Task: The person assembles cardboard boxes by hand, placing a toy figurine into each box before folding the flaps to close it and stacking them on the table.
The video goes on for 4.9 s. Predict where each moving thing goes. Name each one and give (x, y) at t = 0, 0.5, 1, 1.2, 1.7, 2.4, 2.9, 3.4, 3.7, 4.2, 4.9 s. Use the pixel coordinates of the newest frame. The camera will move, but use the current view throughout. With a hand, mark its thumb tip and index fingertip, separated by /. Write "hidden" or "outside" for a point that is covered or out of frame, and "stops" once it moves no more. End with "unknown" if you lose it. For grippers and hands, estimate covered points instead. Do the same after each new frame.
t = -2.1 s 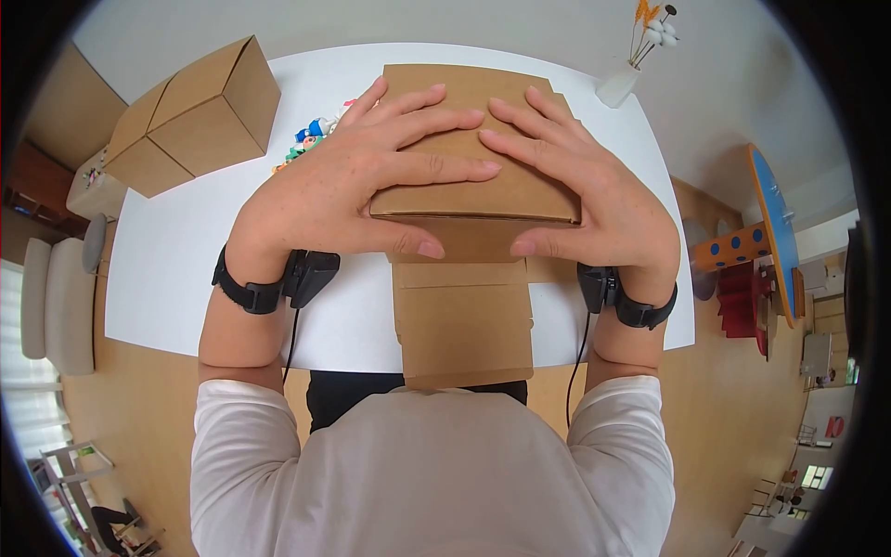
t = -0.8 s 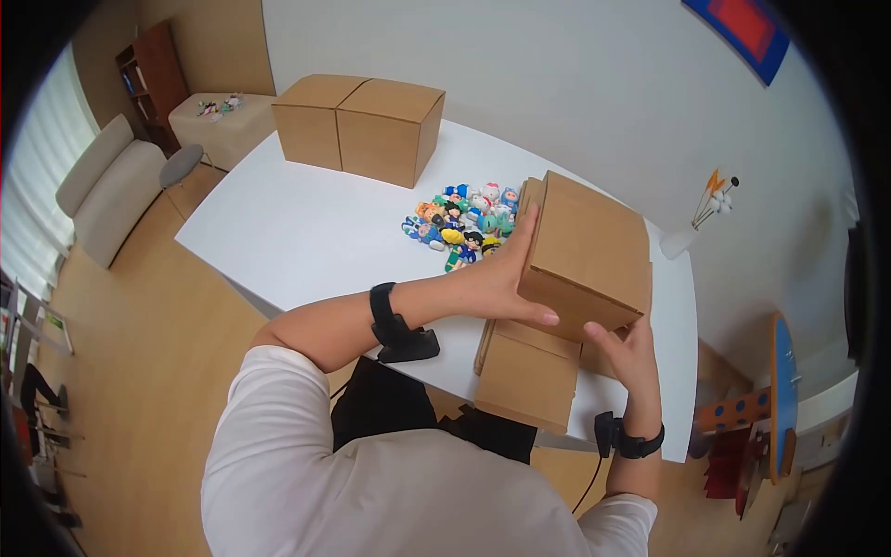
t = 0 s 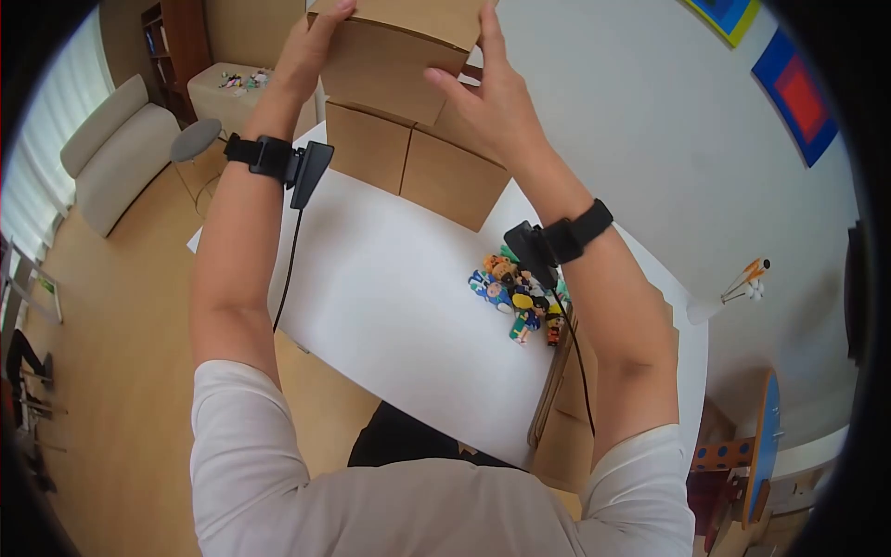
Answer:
brown cardboard box: (582, 397) (582, 397) (582, 397) (582, 397) (609, 373) (637, 356) (636, 339) (628, 322) (631, 320) (640, 305) (726, 309)
left hand: (344, 1)/outside (393, 24)/outside (428, 54)/(408, 5) (519, 167)/(530, 125) (553, 424)/(584, 373) (615, 350)/(610, 333) (612, 355)/(621, 322) (611, 359)/(622, 325) (608, 359)/(622, 328) (590, 375)/(610, 337) (661, 356)/(668, 300)
right hand: (432, 73)/(494, 2) (439, 100)/(475, 39) (579, 357)/(600, 276) (599, 417)/(615, 375) (597, 495)/(622, 431) (616, 449)/(633, 417) (706, 337)/(706, 321) (673, 279)/(678, 268) (671, 273)/(678, 259) (697, 257)/(700, 253) (827, 331)/(821, 311)

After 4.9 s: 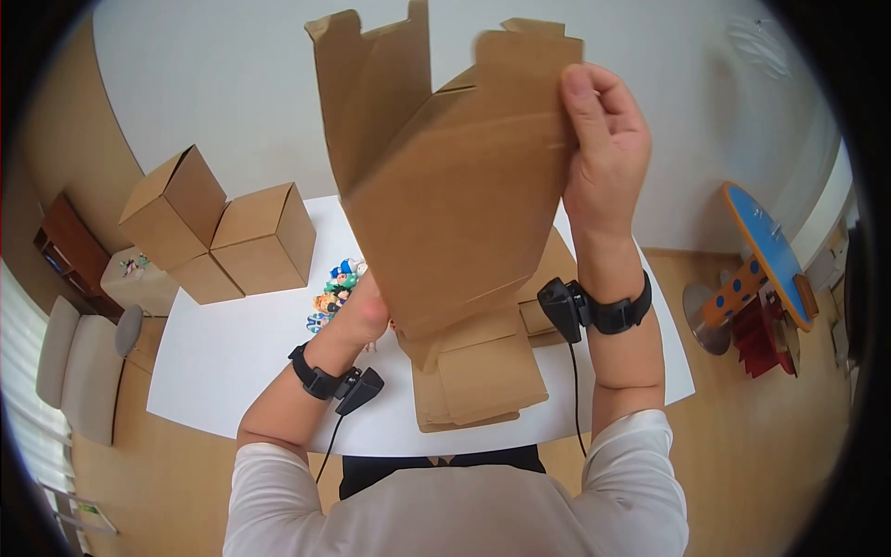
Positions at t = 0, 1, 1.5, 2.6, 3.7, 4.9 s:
brown cardboard box: (452, 195) (469, 237) (481, 258) (483, 256) (485, 251) (483, 248)
left hand: (367, 304)/(420, 233) (426, 292)/(396, 275) (451, 308)/(441, 273) (445, 285)/(444, 230) (453, 303)/(441, 260) (464, 323)/(466, 267)
right hand: (575, 70)/(556, 66) (614, 114)/(581, 133) (564, 258)/(554, 244) (540, 228)/(542, 207) (509, 168)/(507, 157) (509, 176)/(491, 132)

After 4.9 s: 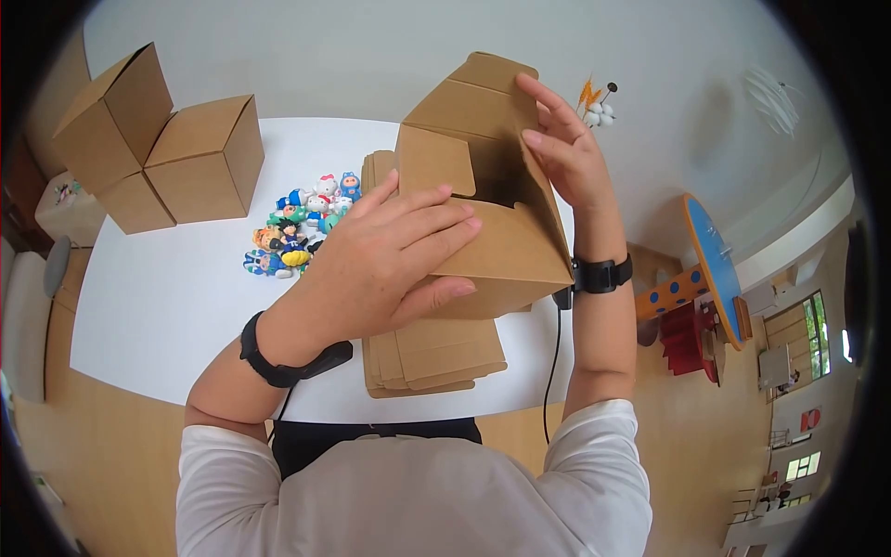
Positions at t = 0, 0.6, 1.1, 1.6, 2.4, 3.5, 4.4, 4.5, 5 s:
brown cardboard box: (480, 202) (487, 219) (488, 229) (497, 243) (498, 256) (469, 223) (517, 205) (505, 195) (458, 221)
left hand: (459, 287)/(476, 222) (463, 297)/(485, 235) (457, 294)/(481, 238) (433, 321)/(465, 267) (431, 330)/(458, 279) (431, 306)/(417, 119) (370, 247)/(401, 180) (377, 228)/(405, 156) (404, 224)/(408, 166)
right hand: (529, 132)/(517, 80) (521, 167)/(508, 134) (516, 181)/(499, 157) (497, 224)/(456, 141) (500, 235)/(476, 163) (549, 165)/(509, 188) (636, 179)/(603, 137) (622, 169)/(596, 131) (539, 166)/(536, 142)

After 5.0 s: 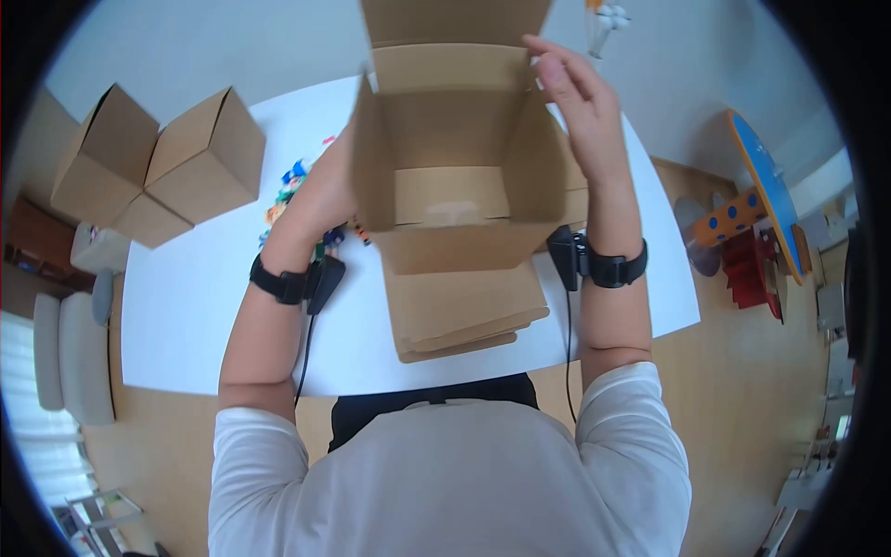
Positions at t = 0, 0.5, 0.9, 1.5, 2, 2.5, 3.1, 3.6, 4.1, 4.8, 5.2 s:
brown cardboard box: (457, 153) (463, 161) (463, 162) (463, 160) (479, 167) (457, 167) (448, 191) (447, 224) (425, 219) (417, 188) (427, 184)
yellow-haired Naruto figurine in orange suit: (361, 231) (361, 231) (362, 220) (277, 251) (356, 214) (408, 193) hidden hidden hidden hidden hidden
left hand: (398, 170)/(389, 106) (315, 194)/(324, 172) (345, 231)/(362, 200) (257, 295)/(273, 184) (433, 182)/(473, 155) (305, 72)/(295, 52) (377, 104)/(369, 79) (334, 107)/(380, 112) (395, 279)/(412, 161) (395, 219)/(404, 164) (403, 239)/(418, 204)
right hand: (533, 67)/(530, 45) (542, 95)/(515, 50) (542, 91)/(520, 42) (540, 89)/(516, 43) (536, 90)/(512, 44) (522, 75)/(501, 45) (489, 93)/(490, 44) (529, 133)/(501, 119) (509, 233)/(490, 153) (499, 224)/(500, 149) (505, 222)/(498, 165)

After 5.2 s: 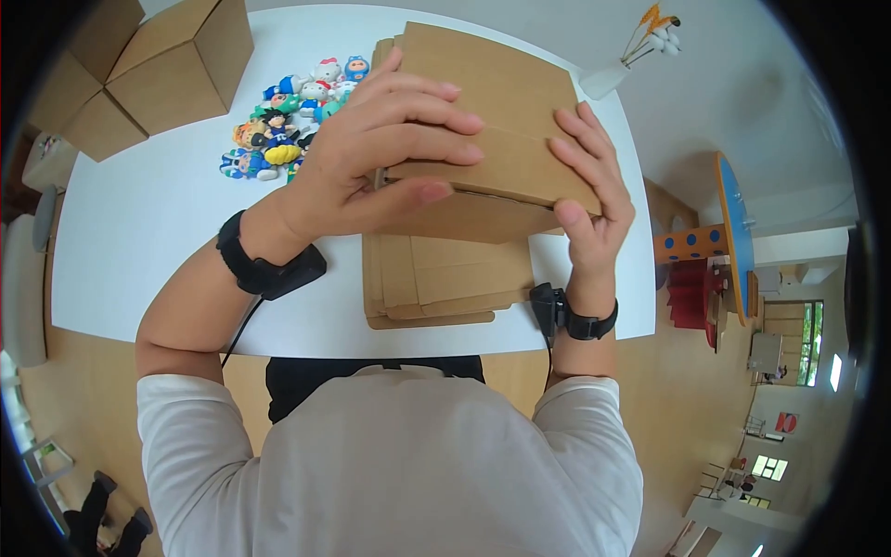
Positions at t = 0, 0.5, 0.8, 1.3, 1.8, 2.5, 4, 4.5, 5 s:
brown cardboard box: (480, 136) (481, 140) (484, 138) (493, 121) outside outside outside stops
brown cardboard box: (468, 262) (468, 262) (468, 262) (468, 262) (468, 262) (468, 262) (468, 262) (468, 262) (500, 163)
left hand: (439, 192)/(463, 155) (439, 216)/(461, 158) (442, 207)/(464, 159) (453, 218)/(465, 77) unknown
right hand: (547, 203)/(554, 141) (514, 217)/(546, 166) (523, 211)/(548, 169) (547, 216)/(602, 117) (491, 116)/(522, 50) (157, 9)/outside outside (579, 79)/(598, 58) (603, 154)/(602, 142)

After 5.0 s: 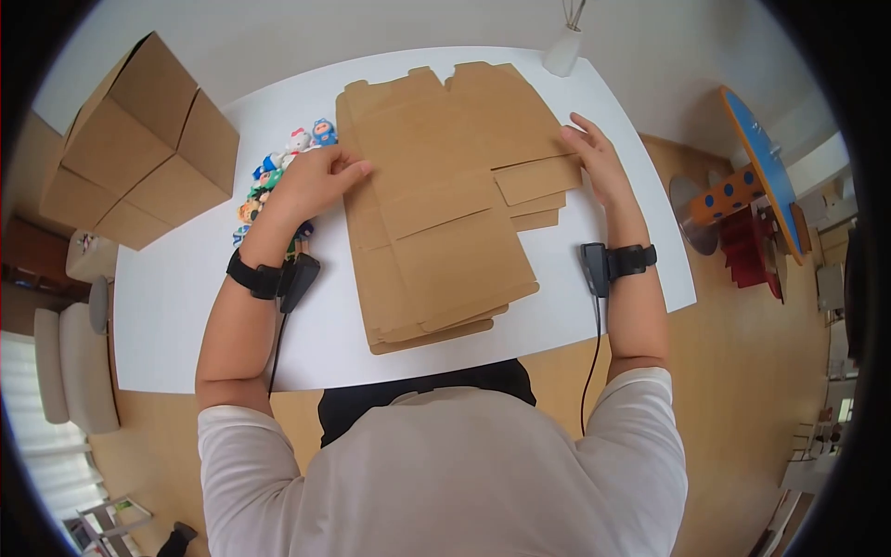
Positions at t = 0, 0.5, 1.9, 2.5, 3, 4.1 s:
brown cardboard box: (457, 174) (455, 153) (506, 121) (385, 69) (379, 142) (336, 139)
left hand: (367, 168)/(351, 171) (374, 154)/(359, 175) (362, 136)/(390, 122) (230, 229)/(211, 215) (292, 280)/(271, 240) (229, 205)/(234, 66)
right hand: (563, 127)/(568, 115) (540, 152)/(555, 111) (605, 132)/(564, 123) (676, 77)/(617, 41) (548, 19)/(527, 4) outside

